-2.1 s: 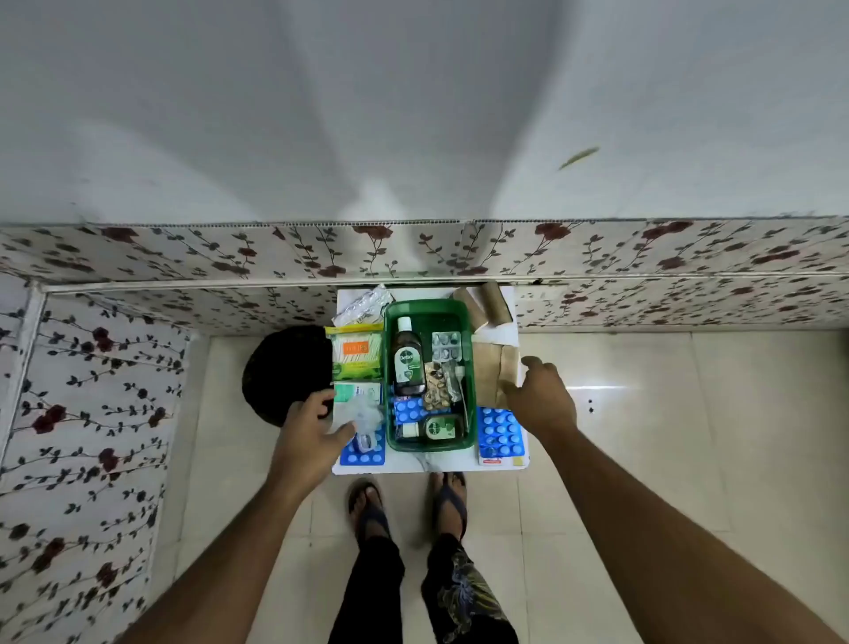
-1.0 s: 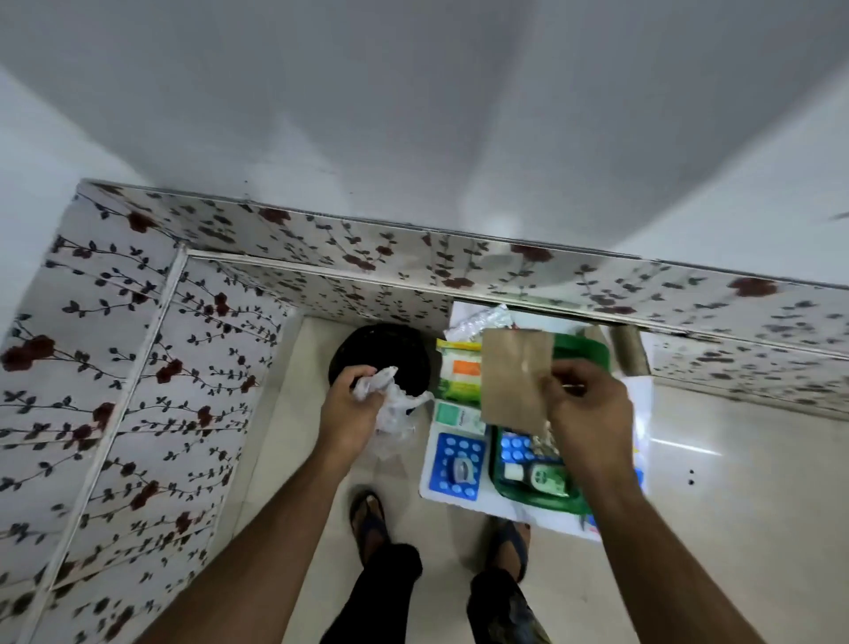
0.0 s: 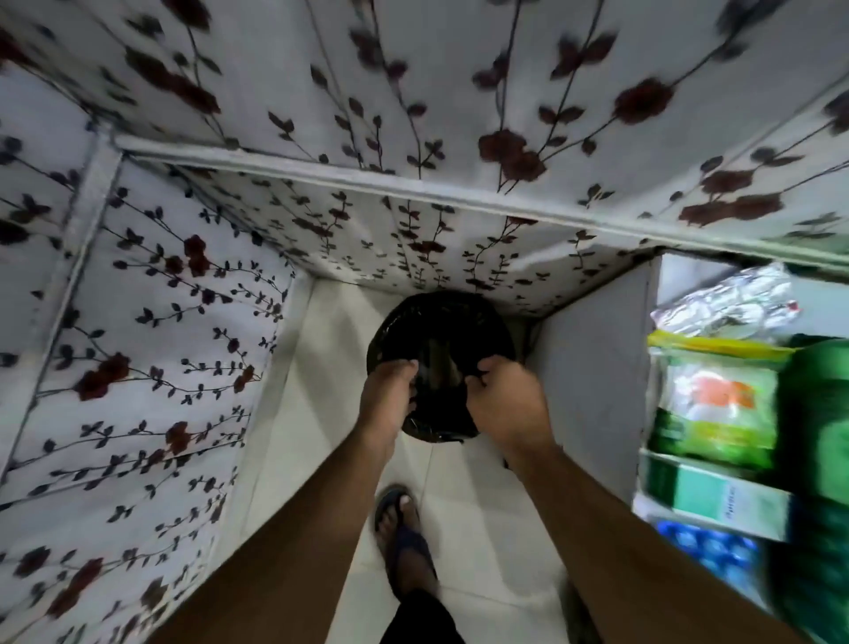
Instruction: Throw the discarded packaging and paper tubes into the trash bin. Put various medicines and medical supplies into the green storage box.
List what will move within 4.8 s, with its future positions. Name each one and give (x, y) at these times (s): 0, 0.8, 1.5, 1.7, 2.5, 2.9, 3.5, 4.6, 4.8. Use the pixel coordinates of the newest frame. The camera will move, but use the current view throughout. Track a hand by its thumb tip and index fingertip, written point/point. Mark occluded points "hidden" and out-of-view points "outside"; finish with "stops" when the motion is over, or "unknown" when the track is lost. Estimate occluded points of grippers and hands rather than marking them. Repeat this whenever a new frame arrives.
small white and green medicine carton: (719, 497) (732, 497) (838, 567) outside outside stops
small clear tape roll: (787, 638) (787, 638) (787, 638) (787, 638) (787, 638) (787, 638) (768, 625) outside outside
left hand: (419, 369)/(425, 371) (736, 551)/(739, 464) outside outside outside (836, 458)/outside outside/(788, 574) outside outside
right hand: (479, 376)/(481, 371) outside outside outside outside outside outside outside outside

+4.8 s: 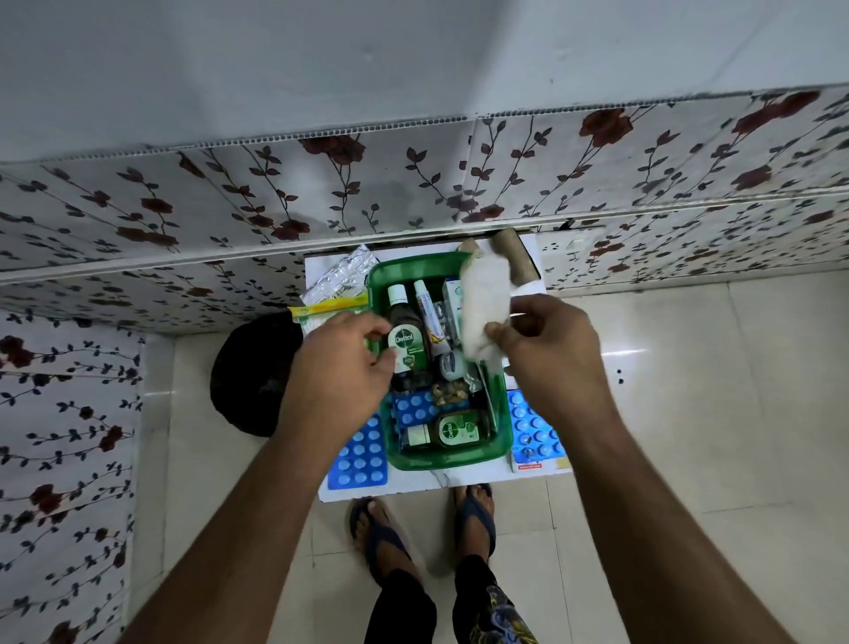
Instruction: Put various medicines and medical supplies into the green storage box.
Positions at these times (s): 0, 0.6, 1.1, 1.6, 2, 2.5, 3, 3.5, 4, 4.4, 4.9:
white gauze roll: (484, 305) (392, 320) stops
blue pill blister pack: (358, 455) (358, 455) (351, 451) (307, 446) (452, 408) (456, 415) (461, 412) (465, 408) (465, 408) (465, 408) hidden
blue pill blister pack with dark spots: (533, 430) (533, 430) (532, 421) (543, 422) (576, 407) (535, 380) (412, 414) (402, 412) stops
yellow-green cotton swab packet: (318, 316) (318, 316) (318, 316) (318, 316) (318, 316) (318, 316) (318, 316) (332, 338) (336, 340) (304, 354) (464, 401)
brown bandage roll: (516, 255) (516, 255) (516, 255) (516, 255) (516, 255) (516, 255) (516, 255) (516, 255) (510, 252) (544, 267) (521, 316)
left hand: (387, 346)/(384, 328) (325, 390)/(327, 378) (360, 457)/(328, 415) (291, 429)/(284, 406) (423, 386)/(440, 371) (420, 381)/(433, 348) (307, 401)/(320, 383) (339, 348)/(294, 321) (347, 346)/(317, 340) (332, 376)/(281, 329) (450, 404)/(437, 370)
right hand: (483, 326)/(484, 312) (417, 322)/(422, 314) (535, 418)/(562, 391) (551, 418)/(571, 407) (589, 400)/(597, 388) (565, 364)/(558, 354) (448, 408)/(447, 373) (532, 268)/(538, 247) (519, 271)/(523, 269) (555, 286)/(542, 289) (527, 330)/(523, 319)

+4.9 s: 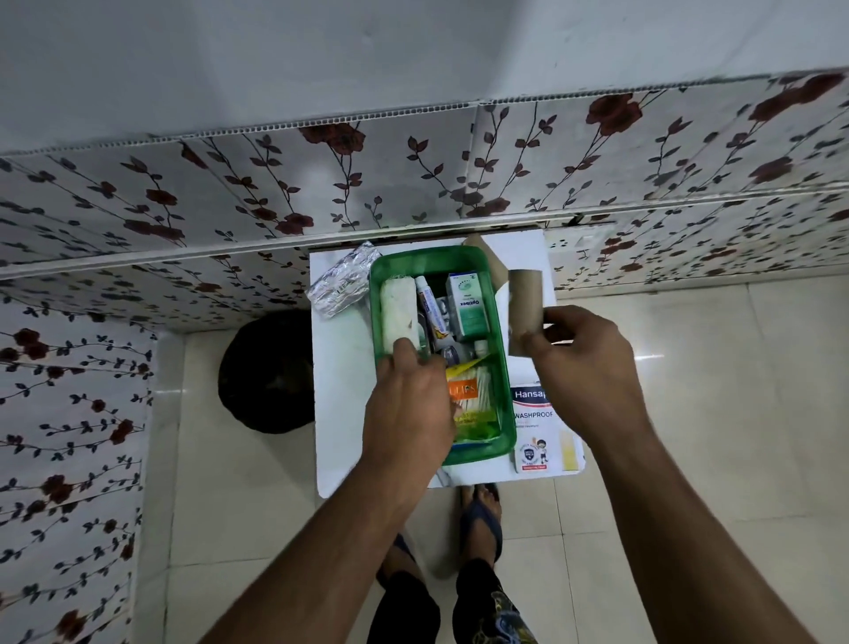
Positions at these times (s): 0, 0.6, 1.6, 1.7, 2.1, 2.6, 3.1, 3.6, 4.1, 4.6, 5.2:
yellow-green cotton swab packet: (467, 398) (449, 393) stops
brown bandage roll: (525, 311) (431, 298) (438, 302) (438, 302) (438, 302) (438, 302) (438, 302) (438, 302) (438, 302) hidden hidden
light brown bandage roll: (488, 259) (488, 259) (496, 267) (507, 270) (541, 296) (477, 287) (461, 293) (478, 299) stops
silver foil medicine strip: (344, 279) (344, 279) (295, 293) (313, 297) (408, 309) (412, 314) (411, 313) (409, 297) (409, 297) (409, 297) hidden
Hansaplast plaster packet: (545, 429) (545, 429) (545, 429) (545, 429) (545, 429) (545, 429) (545, 429) (545, 429) (577, 425) (479, 314) (422, 309)
Hansaplast plaster packet: hidden hidden hidden hidden hidden hidden hidden hidden (595, 427) (595, 427) (561, 420)
left hand: (452, 401)/(439, 366) (340, 334)/(349, 320) (290, 300)/(289, 301) (321, 312)/(316, 302) (406, 319)/(380, 300) (404, 353)/(395, 287) (404, 351)/(394, 288) (476, 339)/(484, 321) (549, 352)/(566, 338) (459, 320)/(432, 254) (413, 341)/(392, 286)
right hand: (531, 325)/(528, 314) (433, 320)/(434, 313) (496, 270)/(499, 284) (513, 271)/(512, 276) (549, 303)/(546, 292) (480, 284)/(490, 291) (458, 282)/(480, 305) (565, 392)/(589, 378) (589, 417)/(601, 414) (597, 368)/(601, 364) (561, 413)/(572, 404)

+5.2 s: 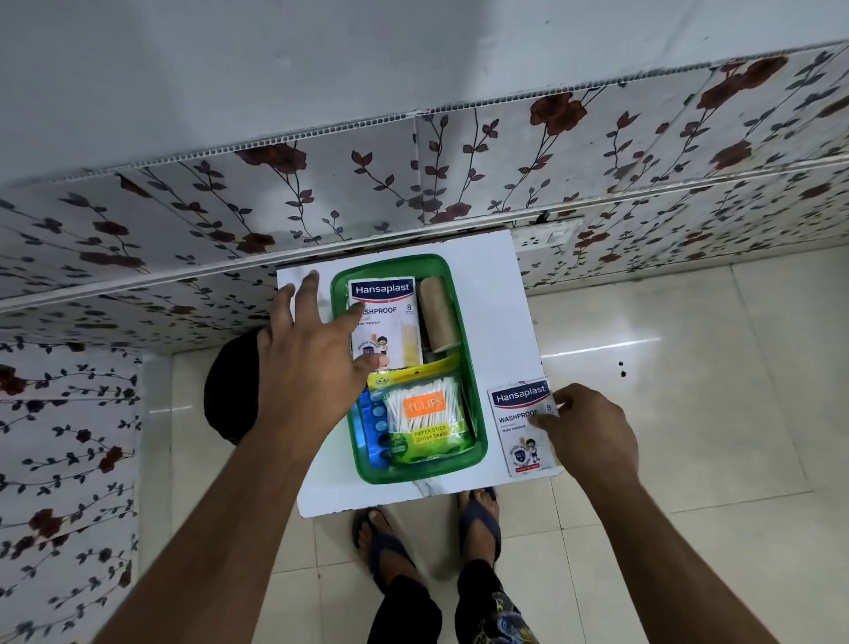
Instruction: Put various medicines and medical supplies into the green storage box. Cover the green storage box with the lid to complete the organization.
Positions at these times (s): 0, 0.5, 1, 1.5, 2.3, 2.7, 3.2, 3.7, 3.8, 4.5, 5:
Hansaplast plaster packet: (525, 428) (397, 394) (339, 424) (353, 413) (353, 413) hidden hidden hidden hidden hidden hidden
green storage box: (409, 368) (409, 368) (409, 368) (412, 365) (436, 355) (446, 364) (401, 381) stops
green lid with yellow label: hidden hidden hidden (352, 377) (268, 379) (368, 372) (387, 373) (399, 372) stops
left hand: (378, 355)/(354, 302) (321, 355)/(312, 321) (313, 381)/(314, 357) (344, 388)/(356, 382) (278, 363)/(269, 384) (436, 374)/(400, 352) (355, 354)/(336, 328) (340, 283)/(335, 274) (342, 259)/(357, 259) (338, 261)/(360, 274) (361, 379)/(342, 354)
right hand: (537, 415)/(548, 405) (453, 374)/(448, 368) (414, 395)/(415, 367) (471, 379)/(472, 383) (495, 379)/(489, 379) (470, 387)/(452, 385) (428, 363)/(446, 333) (453, 282)/(449, 277) (444, 252)/(430, 259) (444, 249)/(425, 272) (455, 361)/(467, 346)

